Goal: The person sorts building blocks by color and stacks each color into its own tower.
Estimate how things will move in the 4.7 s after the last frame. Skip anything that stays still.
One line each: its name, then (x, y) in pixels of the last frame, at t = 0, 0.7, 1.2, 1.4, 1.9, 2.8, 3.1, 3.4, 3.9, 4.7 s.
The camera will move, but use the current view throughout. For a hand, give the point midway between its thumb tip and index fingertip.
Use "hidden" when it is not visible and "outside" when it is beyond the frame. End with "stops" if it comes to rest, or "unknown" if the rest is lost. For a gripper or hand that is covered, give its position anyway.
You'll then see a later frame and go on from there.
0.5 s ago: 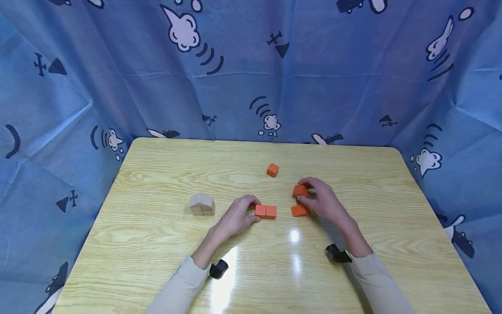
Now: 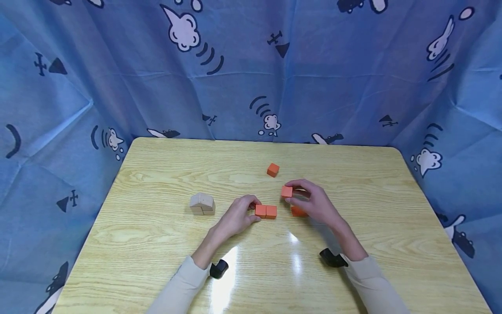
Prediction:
orange cube block: (287, 193) (268, 203) (262, 207) stops
orange cube block: (273, 170) (273, 170) (273, 170) (273, 170) (273, 170) (273, 170) (273, 169) (273, 170) (273, 173) (274, 181)
right hand: (294, 193) (276, 203) (269, 208) (270, 207) (269, 208) (282, 175) (281, 169) (279, 169) (279, 173) (280, 181)

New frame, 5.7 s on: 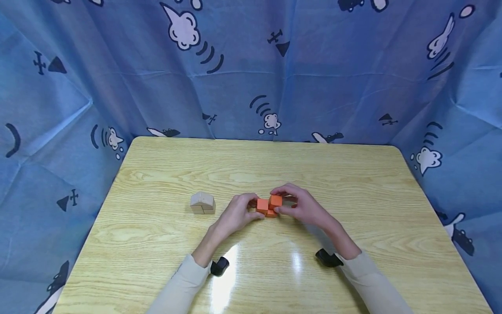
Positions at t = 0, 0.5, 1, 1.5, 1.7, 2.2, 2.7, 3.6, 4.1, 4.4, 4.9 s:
orange triangular roof block: (301, 209) (301, 209) (301, 209) (301, 209) (301, 209) (300, 208) (299, 206) (277, 199) (268, 202) stops
right hand: (281, 202) (279, 208) (278, 208) (284, 206) (291, 204) (305, 207) (306, 208) (283, 201) (275, 203) stops

